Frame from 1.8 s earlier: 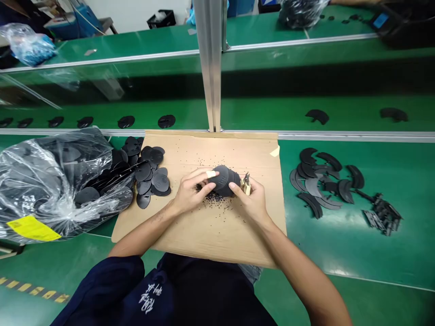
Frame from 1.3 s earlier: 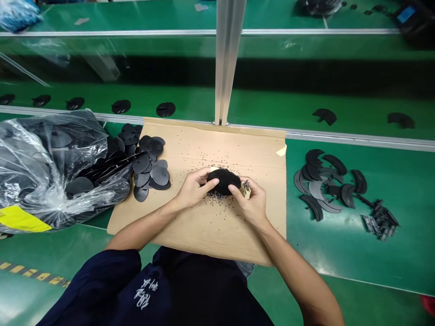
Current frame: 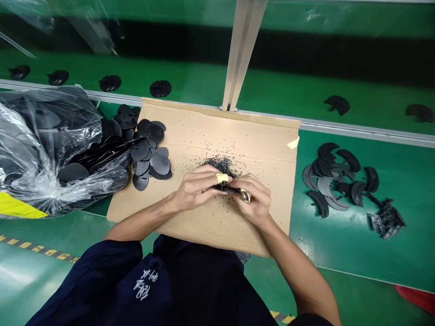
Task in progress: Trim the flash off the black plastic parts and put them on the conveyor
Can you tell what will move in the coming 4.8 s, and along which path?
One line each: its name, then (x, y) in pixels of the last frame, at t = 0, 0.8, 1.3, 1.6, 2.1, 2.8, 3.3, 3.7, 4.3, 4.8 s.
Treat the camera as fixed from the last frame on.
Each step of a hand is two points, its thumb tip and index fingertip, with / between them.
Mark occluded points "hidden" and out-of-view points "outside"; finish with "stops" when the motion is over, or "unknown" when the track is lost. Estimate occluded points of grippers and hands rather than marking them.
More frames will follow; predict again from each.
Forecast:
yellow-handled cutters: (245, 195) (249, 190) (244, 191) (246, 192) (246, 191) (238, 184) (236, 184) (236, 182) (235, 190) (239, 184)
black oval plastic disc: (219, 186) (209, 197) (214, 205) (211, 208) (218, 189) (223, 182) (222, 181) (223, 181) (220, 179) (228, 183)
black curved plastic part: (230, 188) (223, 197) (224, 203) (228, 207) (226, 190) (229, 184) (228, 183) (229, 182) (227, 180) (233, 186)
left hand: (227, 189)/(237, 176) (225, 192)/(228, 190) (226, 196)/(223, 197) (226, 196)/(223, 199) (224, 188)/(228, 188) (224, 184)/(229, 177) (224, 185)/(229, 178) (223, 185)/(229, 177) (219, 180)/(224, 173) (221, 183)/(232, 177)
right hand: (230, 189)/(226, 185) (229, 193)/(227, 186) (228, 197)/(230, 194) (228, 198)/(231, 194) (227, 190)/(231, 188) (236, 181)/(230, 176) (236, 181)/(231, 176) (241, 181)/(234, 183) (231, 184)/(227, 183) (243, 181)/(233, 177)

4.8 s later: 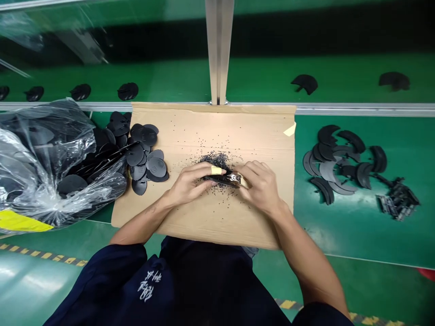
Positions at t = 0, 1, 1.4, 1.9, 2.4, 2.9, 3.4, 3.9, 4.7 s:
yellow-handled cutters: (237, 178) (234, 182) (234, 181) (241, 177) (242, 175) (231, 178) (228, 185) (264, 172) (255, 170)
black oval plastic disc: (217, 178) (219, 183) (220, 182) (217, 179) (199, 131) (182, 90) (165, 90) stops
black curved plastic part: (222, 180) (223, 186) (225, 184) (223, 181) (204, 130) (184, 88) (166, 88) stops
black curved plastic part: (304, 83) (304, 83) (304, 83) (304, 83) (304, 83) (304, 83) (320, 81) (269, 140) (238, 197)
left hand: (216, 179)/(227, 172) (214, 180)/(228, 175) (217, 185)/(226, 177) (215, 176)/(222, 170) (198, 125)/(200, 127) (184, 99)/(186, 101) (294, 99)/(296, 98) (242, 130)/(241, 133) (184, 142)/(184, 132)
right hand: (240, 175)/(230, 172) (234, 172)/(234, 174) (238, 176)/(232, 179) (229, 178)/(228, 173) (235, 172)/(234, 168) (232, 181)/(231, 174) (231, 186)/(225, 179) (255, 167)/(262, 147) (238, 165)/(245, 172)

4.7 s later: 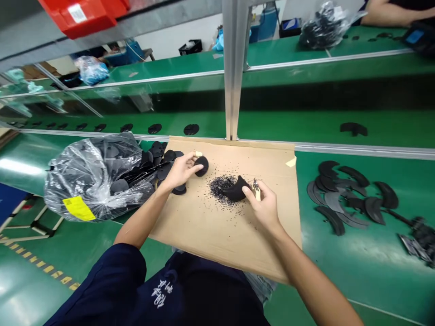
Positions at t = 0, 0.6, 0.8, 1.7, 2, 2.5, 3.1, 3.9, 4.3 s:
yellow-handled cutters: (256, 189) (252, 192) (251, 192) (250, 201) stops
black curved plastic part: (237, 189) (238, 191) (237, 191) (235, 195) (233, 196) (232, 196) (229, 199) (225, 204) (229, 194)
black oval plastic disc: (201, 166) (226, 190) (225, 190) (223, 192) (222, 194) (223, 193) (220, 196) (218, 201) (221, 192)
left hand: (202, 165)/(203, 158) (227, 185)/(234, 175) (228, 186)/(233, 176) (232, 194)/(235, 186) (231, 196)/(235, 187) (230, 197)/(235, 187) (224, 195)/(231, 198) (228, 197)/(232, 200) (226, 193)/(230, 187)
right hand: (242, 183)/(249, 191) (238, 185)/(244, 194) (237, 186)/(242, 192) (236, 195)/(235, 194) (236, 198)/(233, 195) (235, 198)/(232, 196) (230, 201)/(231, 200) (230, 200)/(232, 198) (235, 197)/(233, 192)

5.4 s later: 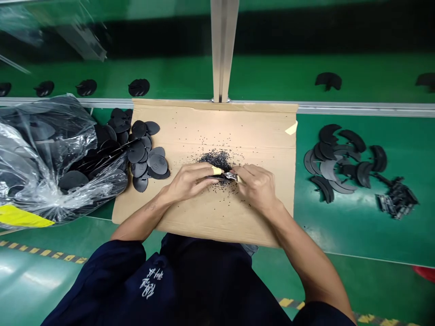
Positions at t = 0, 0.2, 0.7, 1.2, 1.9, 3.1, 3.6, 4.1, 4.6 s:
yellow-handled cutters: (232, 177) (234, 172) (240, 179) (237, 174) (233, 179) (247, 167) (229, 181) (238, 175) (254, 170)
black curved plastic part: (222, 179) (219, 178) (220, 175) (221, 178) (222, 182) (181, 86) (163, 87) stops
black oval plastic disc: (215, 177) (213, 177) (212, 173) (216, 177) (216, 180) (179, 87) (162, 88) stops
black curved plastic part: (328, 81) (328, 81) (328, 81) (328, 81) (328, 81) (328, 81) (328, 81) (355, 81) (253, 203)
left hand: (218, 180)/(224, 173) (220, 182)/(223, 176) (216, 174)/(219, 168) (218, 178)/(226, 169) (220, 182)/(228, 174) (184, 84)/(183, 88) (310, 103)/(303, 105) (298, 88)/(295, 91) (192, 144)/(194, 142)
right hand: (241, 169)/(233, 172) (244, 169)/(233, 167) (231, 174)/(226, 172) (243, 168)/(231, 165) (238, 168)/(233, 171) (244, 167)/(244, 165) (233, 185)/(232, 178) (244, 174)/(238, 166) (242, 164)/(239, 160)

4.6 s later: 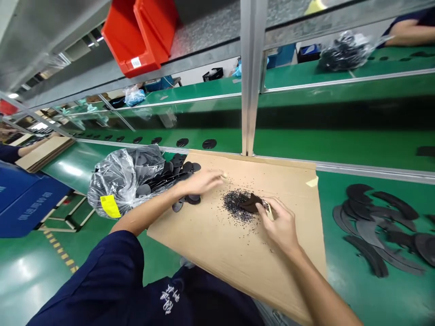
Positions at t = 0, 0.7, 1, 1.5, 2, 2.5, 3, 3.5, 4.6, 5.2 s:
yellow-handled cutters: (268, 210) (270, 210) (269, 210) (268, 211) (265, 213) (261, 220) (255, 222) (253, 223) (249, 217) (249, 219)
black curved plastic part: (251, 204) (255, 203) (251, 208) (253, 209) (252, 211) (247, 213) (242, 216) (241, 218) (237, 216) (237, 216)
black oval plastic disc: hidden (192, 159) (233, 197) (241, 205) (241, 206) (235, 207) (231, 211) stops
left hand: (220, 182)/(222, 182) (196, 161)/(196, 156) (236, 191)/(238, 181) (248, 198)/(249, 195) (246, 200)/(245, 200) (241, 212)/(244, 201) (239, 215)/(242, 203) (238, 216)/(243, 203) (239, 218)/(241, 211) (239, 219)/(242, 211)
right hand: (258, 203)/(256, 200) (256, 202)/(257, 202) (252, 202)/(260, 212) (251, 204)/(256, 210) (249, 206)/(251, 207) (248, 213)/(245, 211) (245, 217)/(240, 213) (246, 218)/(238, 212) (247, 213)/(242, 207) (248, 214)/(242, 210)

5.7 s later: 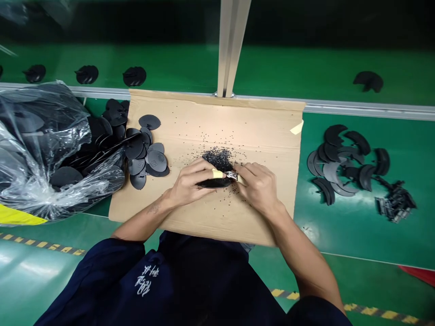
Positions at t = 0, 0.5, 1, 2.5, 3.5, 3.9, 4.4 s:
yellow-handled cutters: (234, 176) (240, 182) (238, 178) (245, 178) (227, 182) (226, 187) (241, 176)
black curved plastic part: (220, 183) (222, 176) (226, 182) (229, 175) (201, 110) (191, 88) (191, 88)
black oval plastic disc: (213, 182) (215, 175) (219, 180) (223, 173) (198, 111) (190, 89) (190, 89)
black curved plastic part: (368, 81) (368, 81) (368, 81) (368, 81) (368, 81) (380, 81) (323, 86)
left hand: (224, 184)/(226, 177) (217, 175)/(220, 171) (214, 177)/(229, 170) (221, 172)/(235, 169) (247, 120)/(243, 118) (360, 101)/(361, 94) (312, 79)/(310, 87)
right hand: (238, 172)/(230, 170) (233, 176)/(228, 174) (240, 171)/(232, 166) (240, 174)/(233, 171) (231, 181)/(230, 178) (230, 186)/(230, 182) (242, 176)/(240, 165)

